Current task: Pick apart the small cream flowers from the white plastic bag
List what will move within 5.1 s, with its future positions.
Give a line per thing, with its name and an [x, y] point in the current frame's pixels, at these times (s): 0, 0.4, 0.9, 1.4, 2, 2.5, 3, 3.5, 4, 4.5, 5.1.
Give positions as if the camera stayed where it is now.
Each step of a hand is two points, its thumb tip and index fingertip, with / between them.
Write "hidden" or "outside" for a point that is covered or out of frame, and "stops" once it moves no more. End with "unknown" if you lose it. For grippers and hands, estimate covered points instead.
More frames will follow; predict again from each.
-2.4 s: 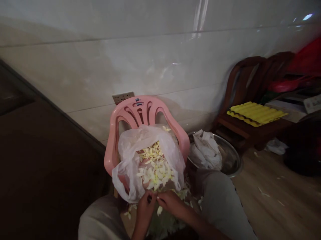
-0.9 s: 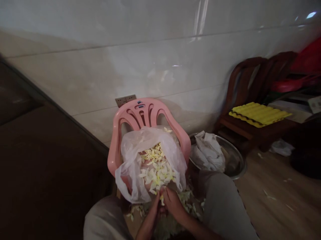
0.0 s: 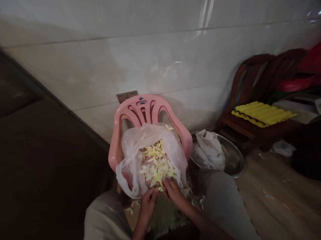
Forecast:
small cream flower: [160, 187] [160, 187] [163, 198] [160, 200] [159, 191] [161, 195] [160, 195] [161, 196] [159, 201] [158, 196] [160, 207]
right hand: [162, 178]/[161, 190] [159, 186]/[162, 193] [163, 198]/[167, 202] [159, 201]/[164, 207] [158, 184]/[164, 197] [158, 188]/[164, 198] [159, 195]/[167, 201] [157, 191]/[158, 188] [157, 193]/[157, 199] [158, 199]/[158, 201] [159, 199]/[158, 203]

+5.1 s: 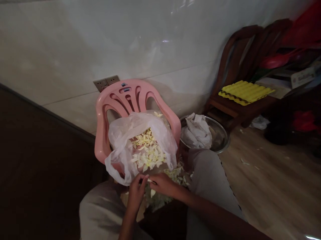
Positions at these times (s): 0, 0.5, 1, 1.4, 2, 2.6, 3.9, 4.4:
small cream flower: [152, 189] [151, 187] [153, 185] [154, 186] [157, 183] [154, 185] [154, 183] [152, 183]
left hand: [148, 176]/[147, 181] [146, 174]/[147, 181] [148, 173]/[149, 180] [149, 174]/[151, 179] [152, 175]/[155, 174] [149, 173]/[152, 180] [150, 173]/[153, 175] [149, 173]/[152, 175]
right hand: [150, 183]/[150, 187] [149, 181]/[147, 185] [149, 175]/[151, 181] [150, 176]/[154, 183] [152, 172]/[157, 181] [151, 176]/[155, 182] [151, 176]/[153, 181] [150, 174]/[155, 183]

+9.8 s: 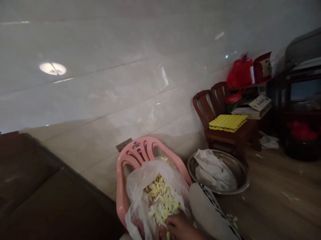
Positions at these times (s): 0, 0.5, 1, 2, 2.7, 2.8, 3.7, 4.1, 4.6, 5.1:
small cream flower: hidden hidden hidden hidden hidden hidden hidden [177, 208] [171, 228] [171, 233]
right hand: [167, 228]/[169, 234] [168, 227]/[173, 231] [168, 227]/[172, 231] [166, 223]/[171, 235] [168, 225]/[169, 230] [169, 226]/[170, 230] [172, 224]/[173, 227] [179, 206]/[179, 209] [173, 223]/[173, 227] [168, 225]/[168, 231]

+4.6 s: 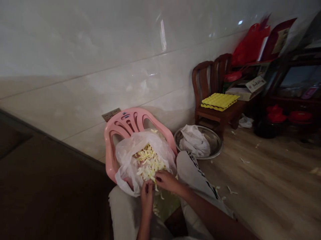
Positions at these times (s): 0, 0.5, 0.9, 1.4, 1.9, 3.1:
small cream flower: [155, 183] [155, 187] [154, 187] [154, 187] [153, 189] [151, 189]
right hand: [157, 180]/[157, 183] [153, 182]/[152, 185] [152, 182]/[151, 185] [152, 180]/[152, 186] [153, 182]/[152, 186] [151, 186]/[148, 187]

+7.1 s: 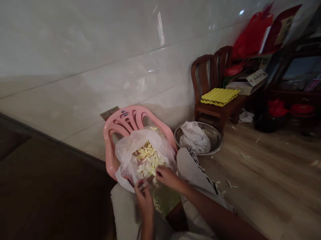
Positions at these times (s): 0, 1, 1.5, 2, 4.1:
small cream flower: [154, 180] [151, 188] [151, 189] [151, 188] [150, 185]
right hand: [158, 174]/[157, 176] [150, 181]/[148, 183] [151, 182]/[149, 184] [149, 182]/[148, 186] unknown

